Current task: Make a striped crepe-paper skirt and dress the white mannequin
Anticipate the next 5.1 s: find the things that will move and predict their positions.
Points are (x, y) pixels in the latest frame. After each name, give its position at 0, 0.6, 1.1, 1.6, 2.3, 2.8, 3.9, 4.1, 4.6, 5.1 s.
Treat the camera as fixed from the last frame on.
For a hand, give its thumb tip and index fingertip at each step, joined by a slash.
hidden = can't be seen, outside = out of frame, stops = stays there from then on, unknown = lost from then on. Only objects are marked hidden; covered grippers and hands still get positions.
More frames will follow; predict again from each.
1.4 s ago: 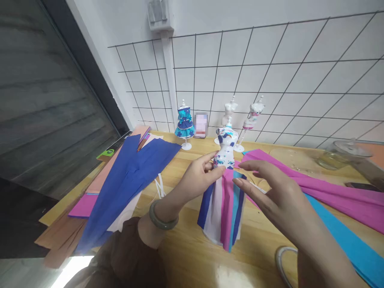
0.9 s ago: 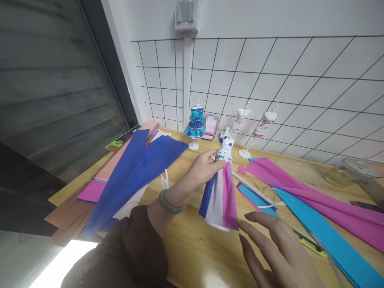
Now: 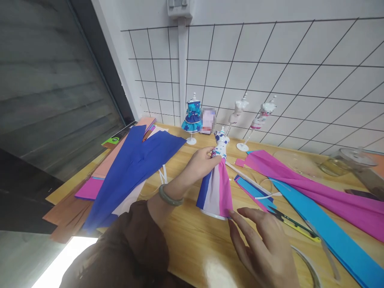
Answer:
white mini mannequin with striped crepe-paper skirt: (218, 170) (220, 172) (230, 177) (238, 181) (238, 183) (240, 183) (243, 181) (243, 181) (246, 183) (247, 184)
left hand: (223, 158)/(222, 149) (225, 162)/(223, 151) (239, 168)/(240, 154) (241, 174)/(244, 155) (244, 175)/(244, 158) (249, 181)/(246, 159) (242, 174)/(238, 149) (242, 175)/(238, 154) (251, 178)/(242, 159) (251, 178)/(245, 162)
right hand: (237, 224)/(231, 214) (229, 224)/(220, 220) (246, 190)/(247, 178) (240, 184)/(240, 191) (241, 181)/(243, 192) (242, 181)/(244, 192) (248, 182)/(243, 187) (248, 183)/(243, 183) (250, 185)/(246, 182) (252, 186)/(247, 182)

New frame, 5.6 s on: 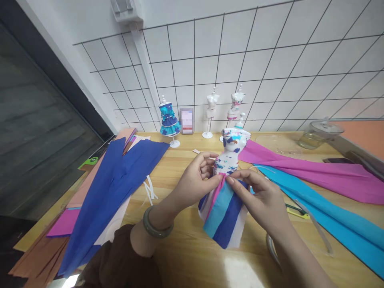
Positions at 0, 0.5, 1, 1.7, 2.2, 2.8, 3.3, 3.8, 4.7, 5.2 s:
white mini mannequin with striped crepe-paper skirt: (224, 181) (225, 181) (223, 180) (204, 176) (197, 175) (204, 174) (214, 180) (215, 180) (218, 179) (219, 178)
left hand: (226, 176)/(220, 159) (227, 178)/(221, 160) (225, 174)/(217, 159) (207, 166)/(200, 153) (203, 164)/(196, 152) (207, 165)/(203, 153) (216, 172)/(212, 156) (219, 172)/(214, 156) (222, 174)/(217, 157) (221, 174)/(216, 156)
right hand: (229, 179)/(229, 179) (230, 179)/(232, 179) (230, 179)/(231, 179) (206, 224)/(206, 207) (201, 218)/(194, 218) (209, 203)/(210, 197) (218, 182)/(220, 187) (222, 181)/(222, 185) (224, 179)/(225, 181) (224, 181)/(224, 180)

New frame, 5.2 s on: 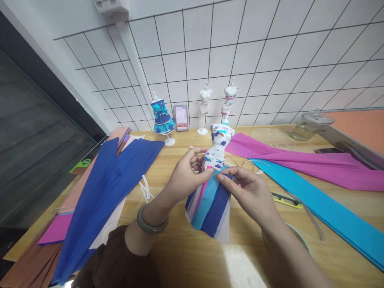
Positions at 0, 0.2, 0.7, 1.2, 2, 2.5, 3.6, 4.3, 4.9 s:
right hand: (218, 176)/(218, 176) (220, 177)/(217, 174) (222, 174)/(221, 172) (221, 176)/(220, 174) (219, 175)/(219, 174) (222, 174)/(222, 170) (223, 172)/(227, 167) (221, 172)/(225, 166) (221, 175)/(220, 172)

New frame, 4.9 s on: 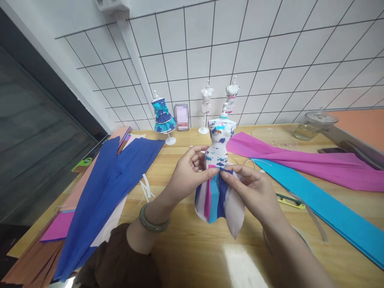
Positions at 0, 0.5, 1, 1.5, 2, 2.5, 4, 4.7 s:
white mini mannequin with striped crepe-paper skirt: (217, 168) (218, 167) (215, 167) (215, 165) (217, 168) (218, 168) (188, 156) (183, 153)
left hand: (220, 171)/(210, 150) (223, 174)/(211, 151) (218, 168)/(207, 148) (218, 168)/(207, 147) (221, 169)/(211, 147) (222, 170)/(212, 148) (188, 145)/(177, 141) (182, 144)/(173, 140)
right hand: (222, 174)/(220, 171) (223, 173)/(227, 169) (226, 172)/(230, 159) (226, 181)/(232, 166) (228, 173)/(234, 159) (226, 174)/(235, 159) (228, 177)/(223, 153) (207, 180)/(223, 154)

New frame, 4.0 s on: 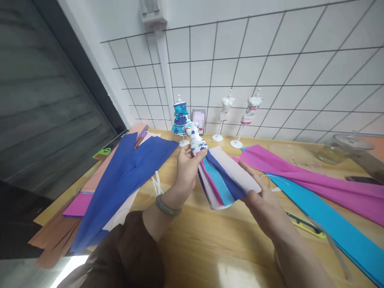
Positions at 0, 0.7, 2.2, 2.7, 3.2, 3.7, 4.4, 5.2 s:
white mini mannequin with striped crepe-paper skirt: (205, 160) (200, 157) (228, 179) (231, 178) (231, 178) (233, 177) (235, 179) (231, 178)
left hand: (207, 149)/(195, 144) (201, 148)/(191, 142) (230, 177)/(227, 155) (232, 178)/(228, 155) (232, 177)/(229, 154) (234, 179)/(231, 155) (234, 181)/(235, 156) (232, 180)/(226, 151)
right hand: (246, 187)/(240, 163) (222, 186)/(240, 164) (237, 185)/(237, 183) (239, 185)/(239, 184) (239, 186)/(237, 184) (239, 185)/(237, 186) (237, 183)/(240, 184) (239, 188)/(240, 186)

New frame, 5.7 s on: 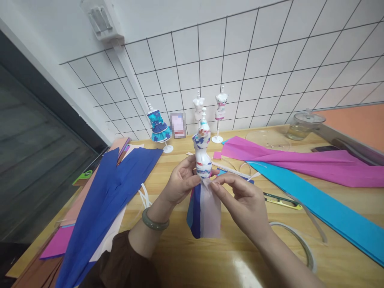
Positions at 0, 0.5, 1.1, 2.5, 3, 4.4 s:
white mini mannequin with striped crepe-paper skirt: (204, 175) (205, 173) (206, 172) stops
left hand: (202, 178)/(206, 157) (204, 174)/(201, 150) (206, 176)/(203, 152) (210, 178)/(206, 153) (208, 176)/(200, 150) (206, 174)/(205, 153)
right hand: (213, 185)/(213, 188) (214, 183)/(212, 188) (213, 187)/(209, 187) (213, 181)/(216, 183) (216, 180)/(216, 181) (214, 181)/(215, 180)

